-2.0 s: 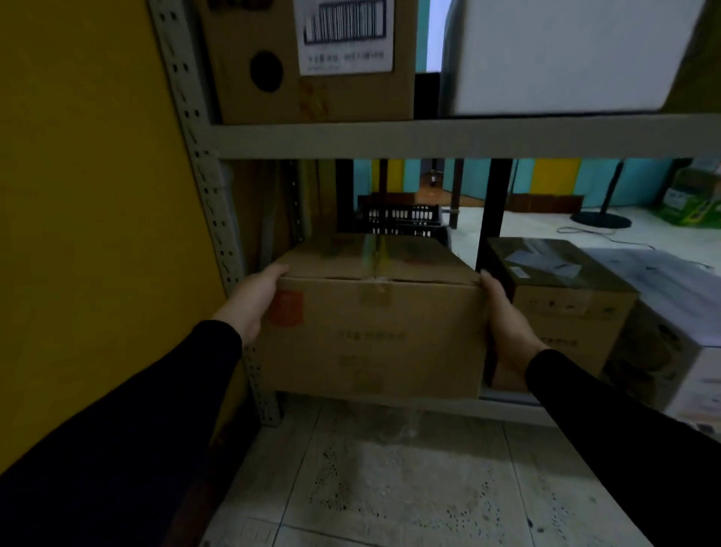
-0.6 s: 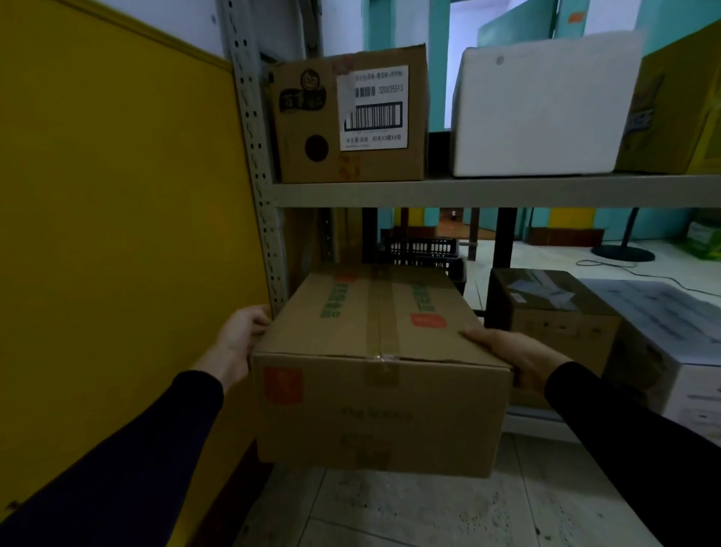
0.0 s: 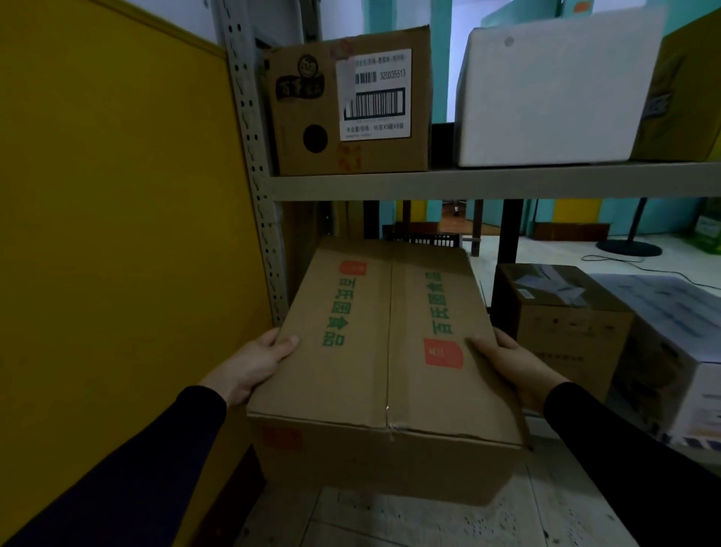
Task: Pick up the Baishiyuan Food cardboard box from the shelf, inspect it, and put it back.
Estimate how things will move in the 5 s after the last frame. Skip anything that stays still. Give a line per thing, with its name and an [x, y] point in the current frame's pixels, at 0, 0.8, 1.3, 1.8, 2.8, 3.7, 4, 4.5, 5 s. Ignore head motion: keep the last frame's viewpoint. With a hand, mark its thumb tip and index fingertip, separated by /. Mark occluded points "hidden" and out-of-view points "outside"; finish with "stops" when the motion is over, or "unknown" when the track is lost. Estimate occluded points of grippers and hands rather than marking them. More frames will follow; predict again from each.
Baishiyuan Food cardboard box: [389, 374] [381, 386] [374, 396] [376, 372] [392, 301] [393, 343] [388, 354] [384, 383] [381, 389]
left hand: [301, 338]/[293, 335] [295, 315]/[283, 329] [266, 302]/[284, 318] [249, 256]/[286, 277] [303, 239]/[293, 265] [283, 288]/[291, 302] [279, 295]/[287, 307] [306, 343]/[289, 334] [307, 336]/[282, 322]
right hand: [470, 337]/[473, 330] [470, 339]/[479, 333] [480, 318]/[451, 331] [506, 281]/[462, 300] [505, 279]/[491, 290] [518, 275]/[481, 319] [478, 322]/[470, 343] [469, 336]/[472, 336] [463, 358]/[473, 330]

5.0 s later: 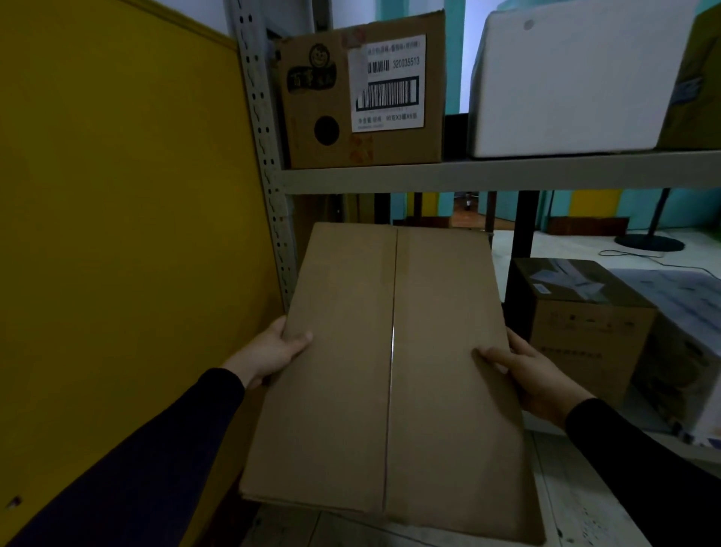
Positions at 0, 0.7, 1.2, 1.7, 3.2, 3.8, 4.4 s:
Baishiyuan Food cardboard box: [393, 383] [397, 392] [386, 385] [376, 377] [385, 357] [387, 371] [382, 368]
right hand: [477, 353]/[487, 325] [511, 335]/[497, 341] unknown

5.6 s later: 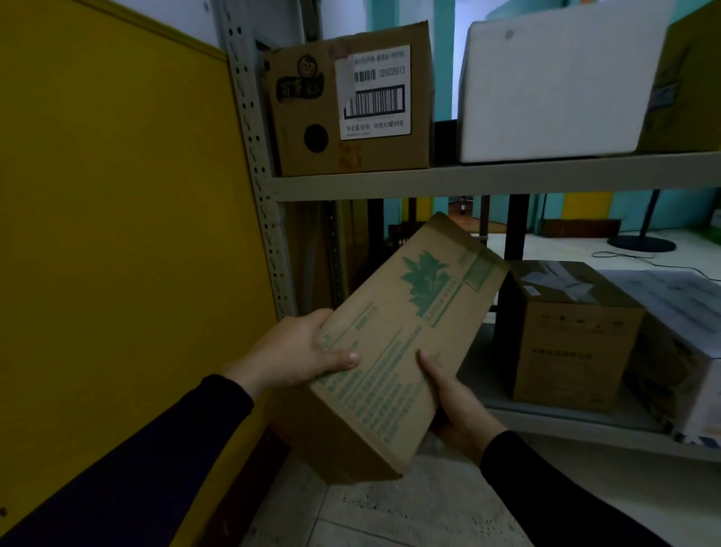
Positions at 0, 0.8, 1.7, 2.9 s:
Baishiyuan Food cardboard box: [389, 352] [382, 352] [381, 366] [382, 329]
left hand: [364, 356]/[349, 324] [264, 330]/[259, 353] [297, 335]/[282, 331] [332, 315]/[322, 312]
right hand: [411, 355]/[404, 360] [485, 315]/[454, 325] [465, 333]/[459, 331] [438, 324]/[452, 317]

